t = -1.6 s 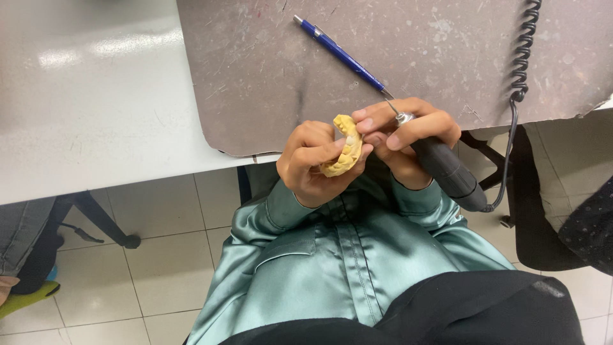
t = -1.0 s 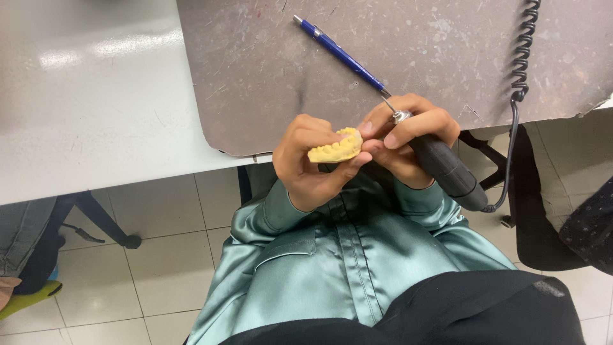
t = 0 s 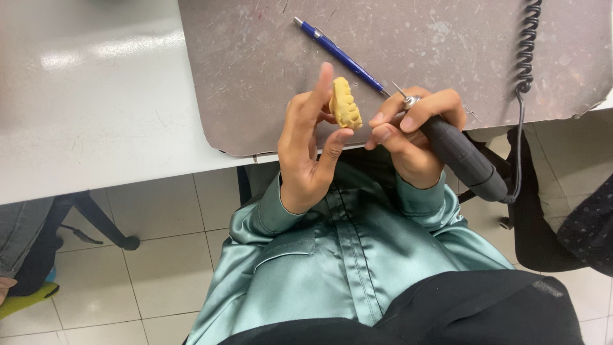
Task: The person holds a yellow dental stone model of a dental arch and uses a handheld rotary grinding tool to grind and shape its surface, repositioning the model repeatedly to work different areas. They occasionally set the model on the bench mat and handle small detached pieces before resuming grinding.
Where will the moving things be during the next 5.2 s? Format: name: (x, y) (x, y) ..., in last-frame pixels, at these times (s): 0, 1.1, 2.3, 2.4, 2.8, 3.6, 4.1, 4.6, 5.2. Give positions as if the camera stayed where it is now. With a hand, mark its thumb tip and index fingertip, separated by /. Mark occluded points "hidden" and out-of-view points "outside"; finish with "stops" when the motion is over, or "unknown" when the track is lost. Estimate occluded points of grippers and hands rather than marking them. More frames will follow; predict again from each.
black rotary grinding tool: (460, 155) (469, 145) (462, 166) (459, 164) (458, 156) (455, 170) (445, 172) stops
small white tooth piece: hidden (384, 115) (358, 130) (358, 128) (368, 132) (359, 138) stops
left hand: (354, 132)/(331, 80) (331, 112)/(325, 74) (361, 132)/(352, 118) (360, 132)/(352, 116) (361, 140)/(360, 120) (357, 141)/(349, 125) stops
right hand: (379, 126)/(408, 114) (396, 114)/(421, 109) (440, 143)/(404, 122) (428, 136)/(402, 118) (375, 127)/(403, 119) (408, 141)/(398, 127) (387, 150)/(413, 131) (384, 150)/(409, 134) (385, 149)/(409, 135)

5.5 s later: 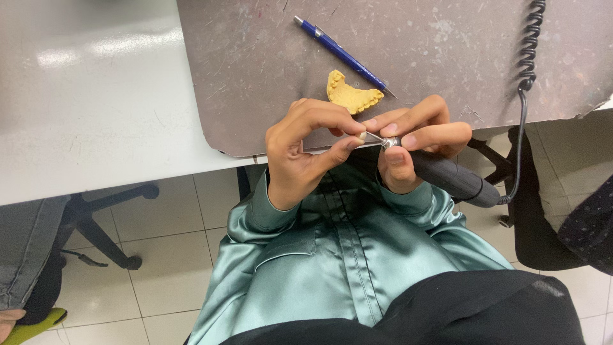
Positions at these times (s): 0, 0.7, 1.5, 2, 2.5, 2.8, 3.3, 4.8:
black rotary grinding tool: (445, 174) (443, 174) (448, 169) (461, 160) (460, 161) (460, 161) (462, 159) (447, 182)
right hand: (395, 151)/(416, 132) (387, 150)/(409, 132) (390, 149)/(412, 130) (396, 144)/(412, 128) (393, 144)/(410, 130) (391, 145)/(409, 130) (391, 143)/(408, 129) (384, 158)/(410, 143)

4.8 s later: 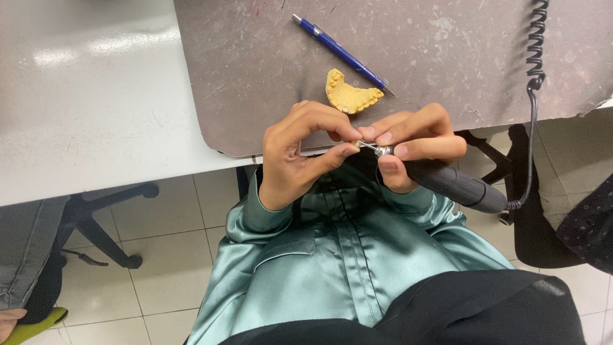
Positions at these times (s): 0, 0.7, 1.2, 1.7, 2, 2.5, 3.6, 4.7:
black rotary grinding tool: (447, 181) (449, 178) (447, 179) (449, 173) (450, 174) (464, 156) (445, 163) (450, 156)
left hand: (356, 148)/(346, 133) (353, 142)/(345, 128) (354, 145)/(345, 130) (356, 146)/(346, 131) (355, 146)/(345, 130) (353, 149)/(345, 128) (353, 139)/(348, 126) (345, 136)/(345, 122)
right hand: (384, 157)/(410, 142) (381, 152)/(404, 140) (382, 154)/(405, 140) (383, 153)/(404, 138) (383, 152)/(403, 139) (412, 127)/(395, 118) (375, 127)/(393, 122) (360, 135)/(389, 121)

